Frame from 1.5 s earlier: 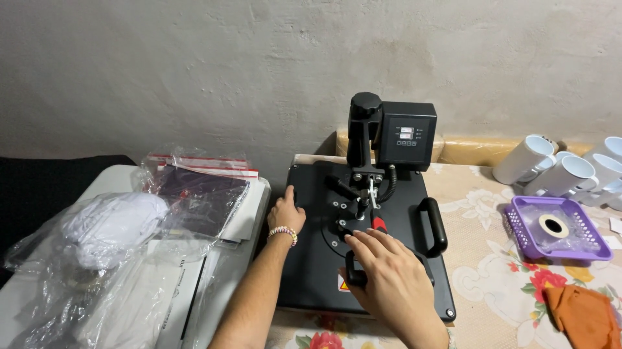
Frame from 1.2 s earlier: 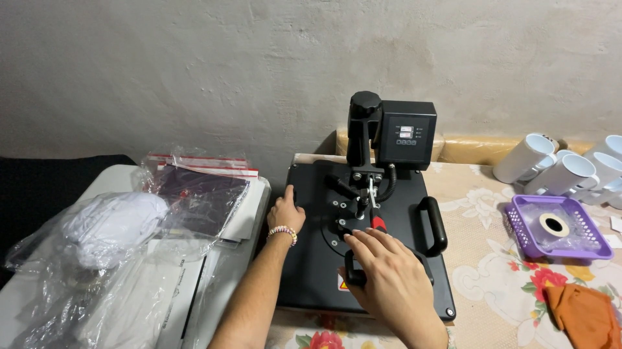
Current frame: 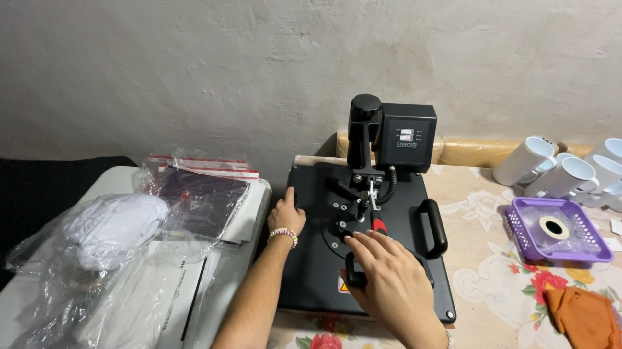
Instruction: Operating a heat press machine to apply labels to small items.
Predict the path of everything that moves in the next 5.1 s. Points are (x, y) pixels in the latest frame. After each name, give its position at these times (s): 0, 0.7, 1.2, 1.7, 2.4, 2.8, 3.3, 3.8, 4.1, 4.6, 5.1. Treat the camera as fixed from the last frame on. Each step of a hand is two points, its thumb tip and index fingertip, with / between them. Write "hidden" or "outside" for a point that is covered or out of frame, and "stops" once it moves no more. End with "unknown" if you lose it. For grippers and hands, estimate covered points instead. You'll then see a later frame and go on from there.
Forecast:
right hand: (345, 271)/(348, 239) (346, 270)/(348, 239) (348, 271)/(360, 247) (346, 270)/(360, 257) (346, 270)/(363, 261) (347, 270)/(360, 250) (348, 270)/(361, 254) (341, 271)/(360, 265) (341, 273)/(362, 270) stops

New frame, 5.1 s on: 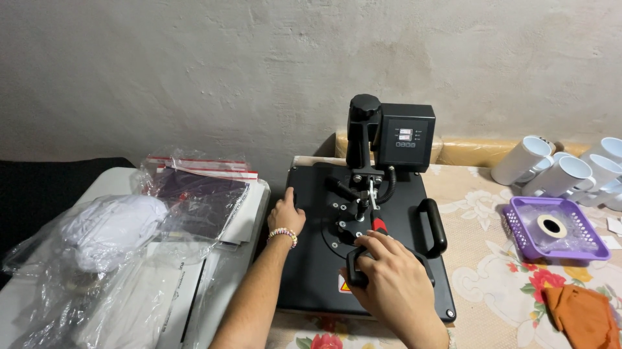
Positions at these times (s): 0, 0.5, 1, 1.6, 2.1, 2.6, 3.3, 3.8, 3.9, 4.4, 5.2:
right hand: (342, 272)/(364, 270) (342, 272)/(363, 269) (342, 273)/(363, 268) (346, 272)/(362, 266) (346, 271)/(362, 266) (349, 288)/(362, 265) (346, 275)/(362, 265) (347, 288)/(363, 268) (346, 277)/(362, 267) (348, 286)/(362, 266) (346, 273)/(363, 267)

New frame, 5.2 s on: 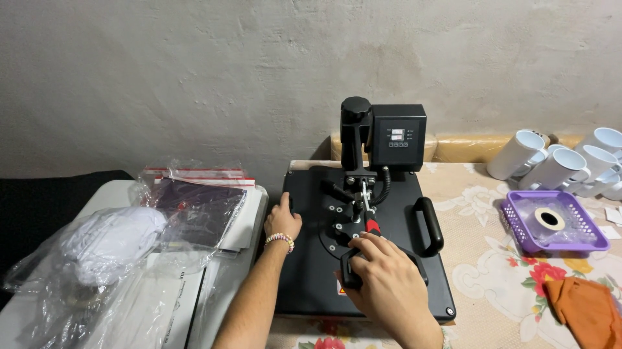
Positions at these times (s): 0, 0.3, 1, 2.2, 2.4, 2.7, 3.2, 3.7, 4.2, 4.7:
right hand: (341, 275)/(357, 268) (346, 287)/(356, 267) (340, 276)/(356, 268) (344, 287)/(356, 268) (344, 287)/(356, 268) (345, 287)/(357, 268) (343, 282)/(355, 265) (343, 275)/(359, 249) (343, 273)/(358, 256) (341, 273)/(356, 255)

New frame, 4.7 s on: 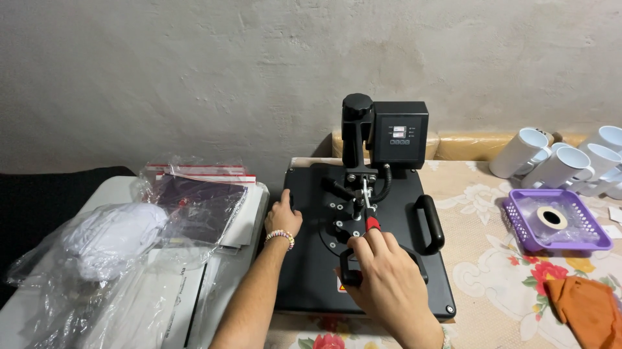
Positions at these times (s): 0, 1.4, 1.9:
left hand: (294, 212)/(288, 191) (298, 210)/(288, 191) (393, 274)/(387, 250)
right hand: (341, 270)/(356, 252) (352, 287)/(355, 266) (355, 309)/(364, 275)

